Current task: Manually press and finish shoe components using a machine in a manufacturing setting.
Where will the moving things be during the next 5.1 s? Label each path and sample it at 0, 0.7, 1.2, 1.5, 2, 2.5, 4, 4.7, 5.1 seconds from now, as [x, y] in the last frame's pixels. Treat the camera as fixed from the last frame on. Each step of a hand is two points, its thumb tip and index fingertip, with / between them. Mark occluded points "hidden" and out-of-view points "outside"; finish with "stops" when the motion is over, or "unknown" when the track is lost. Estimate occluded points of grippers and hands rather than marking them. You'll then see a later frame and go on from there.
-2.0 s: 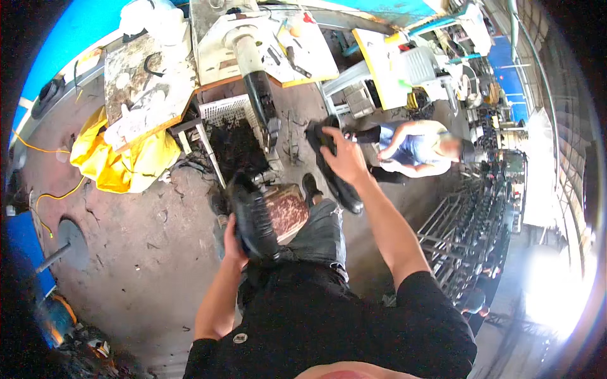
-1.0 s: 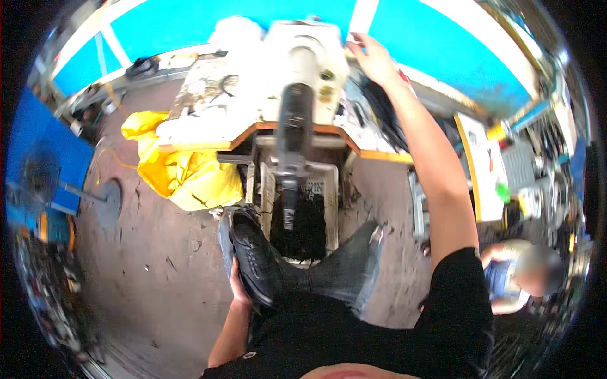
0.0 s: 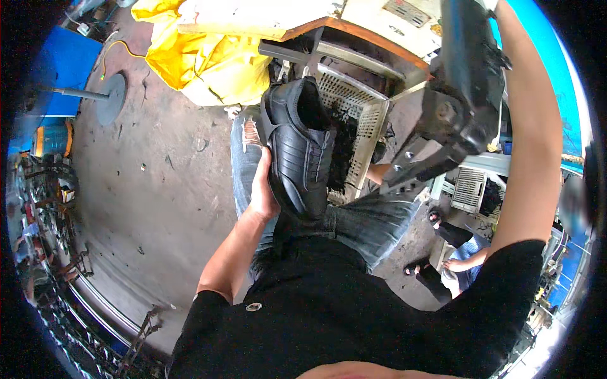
black leather shoe: [298, 150] [356, 162] [360, 167] [379, 184] [415, 198] [436, 210] [404, 206] [430, 220] [432, 208]
left hand: [255, 153]/[286, 147] [343, 190]/[336, 154] [347, 184]/[328, 148] [351, 193]/[341, 156] [381, 219]/[365, 130] [365, 191]/[347, 126] [336, 170]/[336, 169] [357, 184]/[361, 160] [321, 152]/[324, 135]
right hand: [476, 9]/outside [367, 183]/[376, 171] [367, 213]/[390, 189] [389, 239]/[412, 211] [447, 243]/[464, 214] [473, 251]/[495, 223] [444, 250]/[453, 224] [477, 262]/[482, 238] [465, 255]/[488, 222]

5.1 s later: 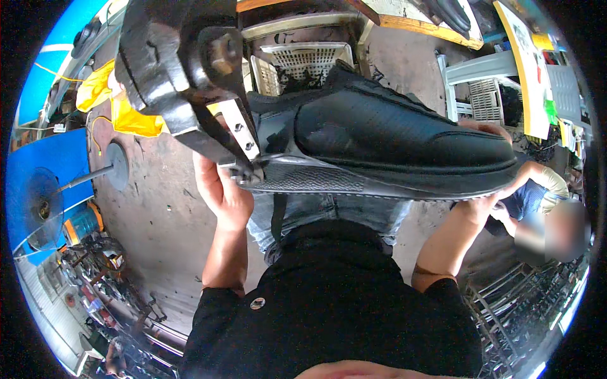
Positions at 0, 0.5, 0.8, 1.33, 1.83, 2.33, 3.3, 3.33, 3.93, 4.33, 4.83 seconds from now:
black leather shoe: [375, 144] [309, 133] [294, 137] [289, 139] [282, 146] [279, 152] [304, 153] [305, 151] [356, 123] [370, 119] [250, 146]
left hand: [224, 156]/[222, 138] [185, 158]/[195, 157] [173, 158]/[184, 156] [175, 158]/[184, 153] [171, 161]/[173, 144] [269, 178]/[255, 124] [292, 191]/[283, 133] [293, 190]/[284, 133] [296, 177]/[272, 118] [261, 172]/[254, 141] [179, 186]/[164, 157]
right hand: [465, 182]/[484, 121] [401, 167]/[419, 95] [368, 163]/[384, 93] [322, 164]/[334, 101] [285, 173]/[292, 115] [286, 177]/[282, 119] [338, 184]/[345, 115] [341, 181]/[349, 115] [417, 166]/[442, 95] [420, 210]/[479, 72] [320, 189]/[335, 93]

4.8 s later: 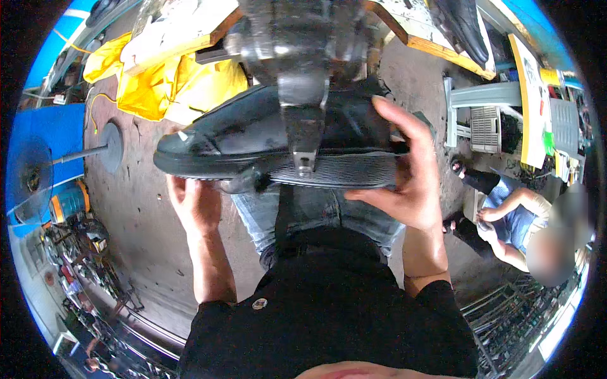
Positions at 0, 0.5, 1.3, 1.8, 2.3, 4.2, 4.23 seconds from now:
black leather shoe: [280, 142] [317, 160] [328, 145] [312, 146] [303, 150] [358, 152] [349, 151]
left hand: [191, 175]/[175, 142] [286, 189]/[278, 107] [310, 194]/[270, 132] [246, 170]/[231, 123] [205, 180]/[240, 121] [285, 204]/[274, 162] [293, 209]/[276, 163]
right hand: [347, 195]/[382, 105] [313, 193]/[319, 112] [365, 182]/[371, 135] [333, 188]/[337, 144] [335, 189]/[332, 150] [453, 149]/[437, 94] [471, 135]/[443, 84]

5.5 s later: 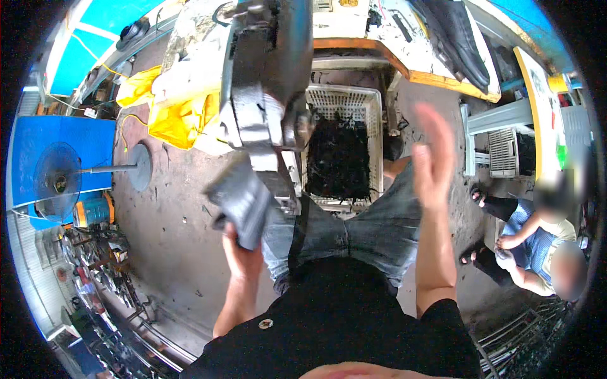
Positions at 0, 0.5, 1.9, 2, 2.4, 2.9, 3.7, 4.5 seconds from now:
black leather shoe: [241, 199] [177, 71] hidden hidden hidden hidden [189, 94] [189, 94]
black leather shoe: [457, 40] [448, 33] [415, 190] [415, 191] [415, 191] [410, 192] [302, 178] [307, 191]
left hand: [225, 225]/[237, 209] [177, 110]/[168, 107] [280, 206]/[291, 150] [278, 206]/[289, 150] [279, 210]/[293, 153] [252, 186]/[279, 149] [176, 190]/[196, 155] [282, 221]/[229, 156]
right hand: [414, 146]/[429, 110] [470, 86]/[476, 57] [519, 220]/[521, 173] [519, 219]/[523, 173] [512, 220]/[529, 174] [498, 231]/[528, 169] [375, 201]/[399, 141] [310, 211]/[324, 162]

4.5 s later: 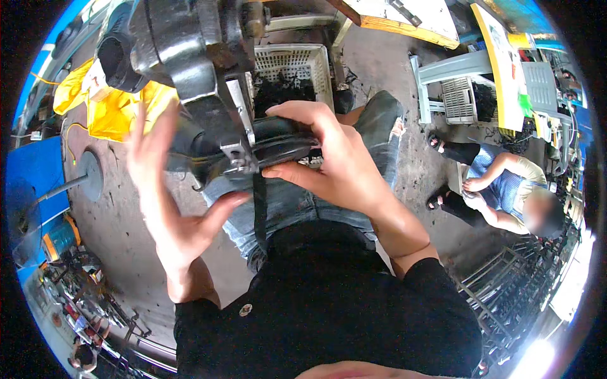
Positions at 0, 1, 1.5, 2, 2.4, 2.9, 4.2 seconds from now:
black leather shoe: [266, 144] [295, 142] [338, 120] [326, 119] [230, 149] [266, 137] [306, 137]
left hand: [241, 189]/[167, 121] [270, 195]/[250, 133] [266, 182]/[223, 116] [213, 181]/[211, 154] [146, 212]/[101, 190] [259, 193]/[227, 132] [286, 187]/[261, 138]
right hand: [271, 172]/[281, 110] [333, 171]/[336, 107] [396, 155]/[410, 85] [382, 176]/[398, 75] [287, 187]/[282, 95] [280, 196]/[272, 91] [374, 158]/[377, 119]

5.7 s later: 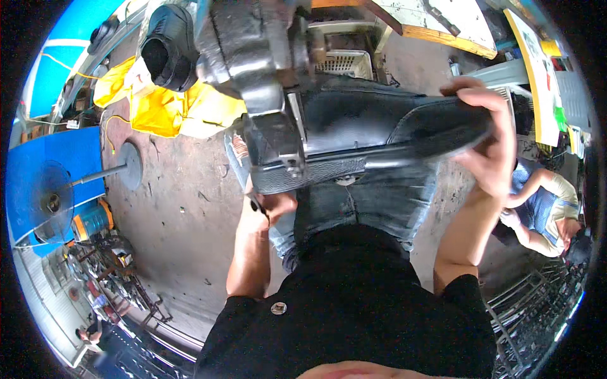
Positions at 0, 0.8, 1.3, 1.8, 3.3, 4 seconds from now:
black leather shoe: [365, 131] [371, 158] [371, 159] [329, 148] [268, 152] [141, 75]
left hand: [289, 194]/[278, 162] [343, 219]/[320, 200] [346, 220]/[327, 196] [257, 195]/[271, 175] [236, 188]/[266, 151] [118, 99]/[131, 86]
right hand: [443, 163]/[462, 91] [484, 87]/[411, 35] [456, 79]/[396, 48] [414, 93]/[386, 77] [378, 130]/[354, 120] [401, 150]/[382, 139]

